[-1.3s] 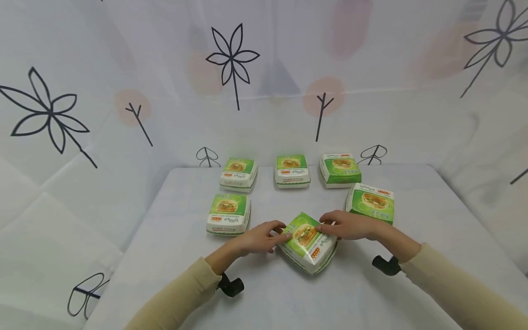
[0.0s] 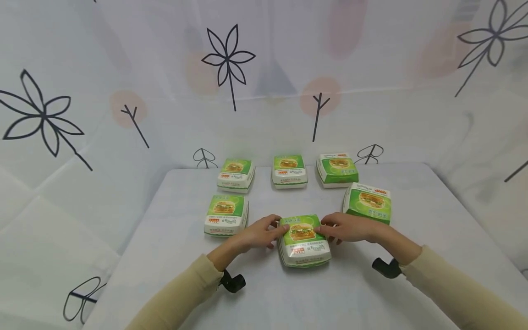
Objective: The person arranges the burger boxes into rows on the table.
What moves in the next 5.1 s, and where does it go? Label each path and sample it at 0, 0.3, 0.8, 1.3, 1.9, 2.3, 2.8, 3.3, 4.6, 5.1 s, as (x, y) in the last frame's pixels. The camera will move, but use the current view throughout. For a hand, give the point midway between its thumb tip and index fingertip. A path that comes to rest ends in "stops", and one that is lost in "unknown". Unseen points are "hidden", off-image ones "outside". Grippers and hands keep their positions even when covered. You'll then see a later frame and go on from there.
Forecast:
green and white burger box: (304, 240) (303, 240) (302, 239) (300, 229) (294, 210) (291, 207) (291, 209) stops
left hand: (294, 226) (293, 227) (293, 225) (292, 216) (287, 198) (284, 197) (285, 201) (284, 203) (310, 175) (320, 170)
right hand: (324, 233) (324, 233) (325, 235) (321, 225) (315, 206) (312, 202) (312, 204) (311, 208) (347, 187) (359, 171)

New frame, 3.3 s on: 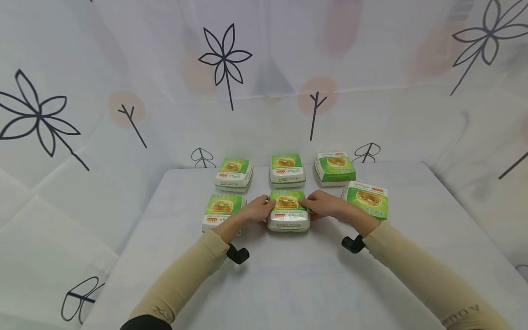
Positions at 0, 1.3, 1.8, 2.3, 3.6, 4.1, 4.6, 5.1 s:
left hand: (282, 202) (308, 174) (318, 169) (325, 165) (332, 168) stops
right hand: (309, 206) (344, 185) (356, 170) (360, 161) (356, 162) (358, 168) (357, 164) (363, 168)

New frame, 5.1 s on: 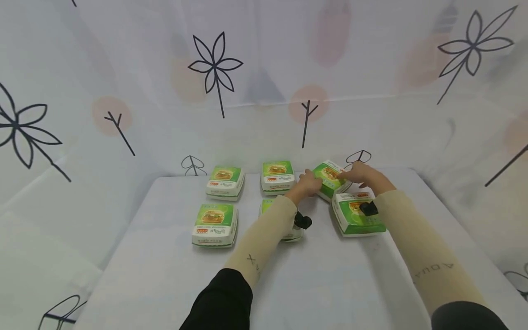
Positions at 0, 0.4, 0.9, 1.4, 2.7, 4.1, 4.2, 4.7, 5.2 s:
left hand: (321, 174) (322, 178) (323, 177) (321, 178) (322, 180) (323, 172) (323, 172) (322, 168) (341, 190)
right hand: (355, 174) (352, 174) (352, 175) (348, 173) (349, 170) (353, 172) (353, 172) (359, 170) (372, 186)

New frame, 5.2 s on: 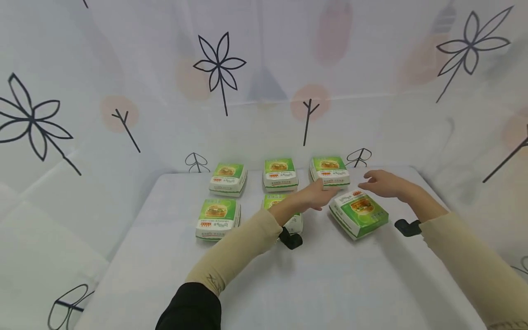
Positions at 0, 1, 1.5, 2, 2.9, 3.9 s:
left hand: (341, 186) (347, 206) (348, 208) (348, 205) (346, 210) (343, 206)
right hand: (372, 183) (380, 201) (379, 203) unknown

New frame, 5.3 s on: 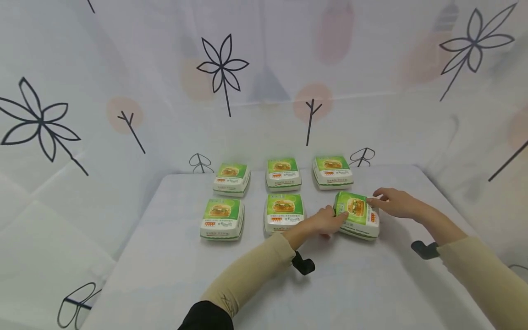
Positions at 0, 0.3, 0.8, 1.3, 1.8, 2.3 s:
green and white burger box: (357, 214) (356, 216) (356, 214) (358, 213) (357, 213) (345, 209)
left hand: (348, 214) (346, 214) (344, 210) (343, 207) (345, 210) (336, 205)
right hand: (379, 201) (377, 204) (376, 202) (378, 205) (377, 210) (366, 208)

